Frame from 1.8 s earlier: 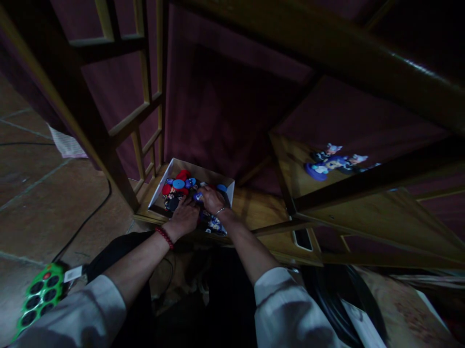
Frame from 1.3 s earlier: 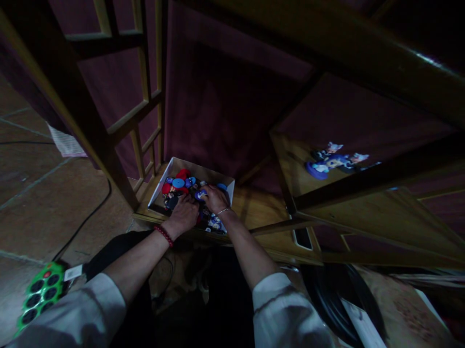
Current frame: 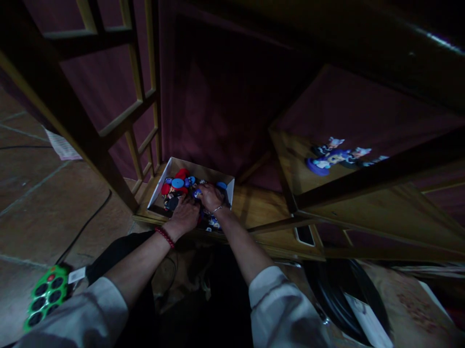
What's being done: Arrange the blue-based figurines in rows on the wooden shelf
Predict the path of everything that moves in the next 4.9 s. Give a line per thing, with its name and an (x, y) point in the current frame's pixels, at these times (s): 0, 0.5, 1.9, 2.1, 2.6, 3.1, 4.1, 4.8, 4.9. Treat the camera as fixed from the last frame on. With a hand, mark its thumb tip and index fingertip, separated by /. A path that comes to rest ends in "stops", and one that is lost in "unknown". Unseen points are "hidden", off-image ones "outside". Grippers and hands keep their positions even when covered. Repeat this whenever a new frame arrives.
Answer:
purple and white figurine with blue base: (196, 193) (195, 193) (216, 222) (229, 234) (325, 290) outside (390, 185) (365, 173) (364, 172)
left hand: (198, 212)/(202, 208) (200, 213)/(202, 208) (212, 234)/(214, 223) (223, 242)/(225, 232) (316, 301)/(331, 298) outside (437, 255)/(414, 225) (420, 228)/(388, 202) (417, 226)/(382, 199)
right hand: (198, 195)/(195, 188) (200, 194)/(194, 187) (214, 233)/(212, 216) (228, 245)/(226, 224) (321, 301)/(315, 289) (462, 316)/(449, 313) (388, 193)/(381, 187) (363, 177)/(359, 172) (363, 177)/(358, 172)

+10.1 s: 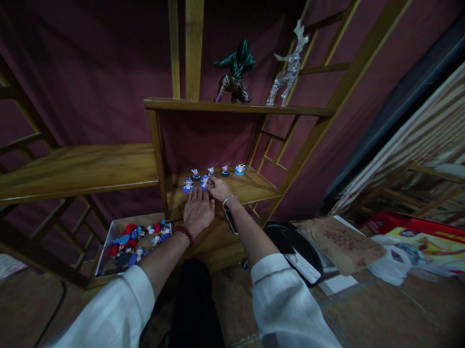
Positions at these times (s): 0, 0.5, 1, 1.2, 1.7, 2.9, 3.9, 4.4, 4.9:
purple and white figurine with blue base: (188, 186) (188, 186) (188, 186) (188, 186) (188, 186) (188, 185) (192, 192) stops
left hand: (213, 201)/(206, 192) (213, 201)/(205, 192) (211, 203)/(208, 197) (209, 205)/(208, 199) (197, 213)/(202, 205) (186, 222)/(194, 208) (186, 224)/(194, 211) stops
right hand: (207, 186)/(205, 179) (210, 186)/(205, 177) (214, 187)/(209, 179) (214, 187)/(209, 180) (202, 191)/(198, 186) (184, 192)/(189, 177) (187, 200)/(192, 183) (189, 200)/(192, 185) (203, 187)/(209, 175)

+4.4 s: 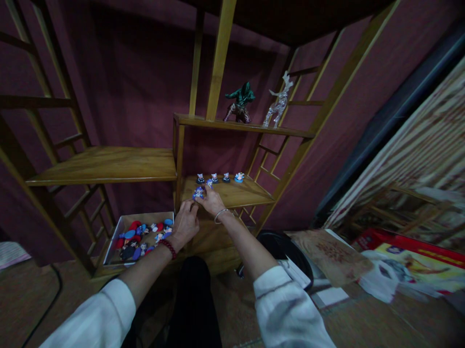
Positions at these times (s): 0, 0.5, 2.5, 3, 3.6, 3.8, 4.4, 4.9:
purple and white figurine with blue base: (209, 184) (209, 185) (197, 186) stops
right hand: (196, 198)/(200, 186) (208, 189)/(214, 179) (203, 189)/(198, 181) (201, 189)/(196, 183) (207, 185)/(201, 182) stops

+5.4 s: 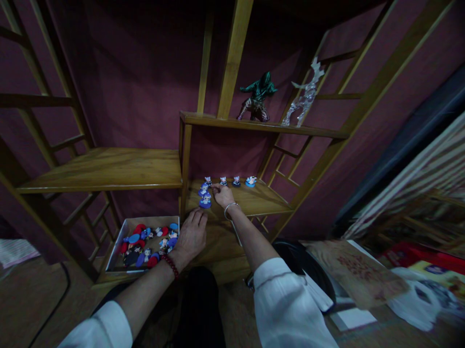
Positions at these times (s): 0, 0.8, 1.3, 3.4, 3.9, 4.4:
left hand: (202, 227)/(209, 215) (201, 231)/(209, 217) (195, 248)/(203, 227) (145, 264)/(151, 263) (149, 262)/(155, 260) (148, 255)/(152, 248)
right hand: (215, 191)/(210, 187) (220, 198)/(216, 194) (200, 229)/(195, 228) (161, 248)/(161, 241) (165, 241)/(163, 243) (162, 242)/(160, 241)

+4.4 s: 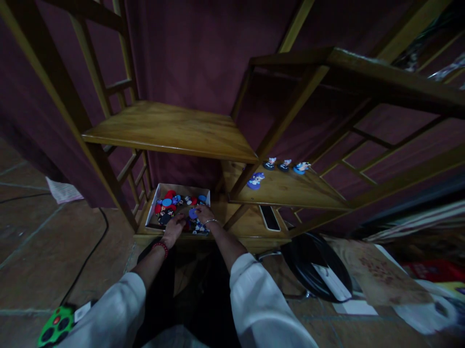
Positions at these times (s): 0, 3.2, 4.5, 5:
left hand: (184, 221)/(186, 216) (180, 211)/(181, 207) stops

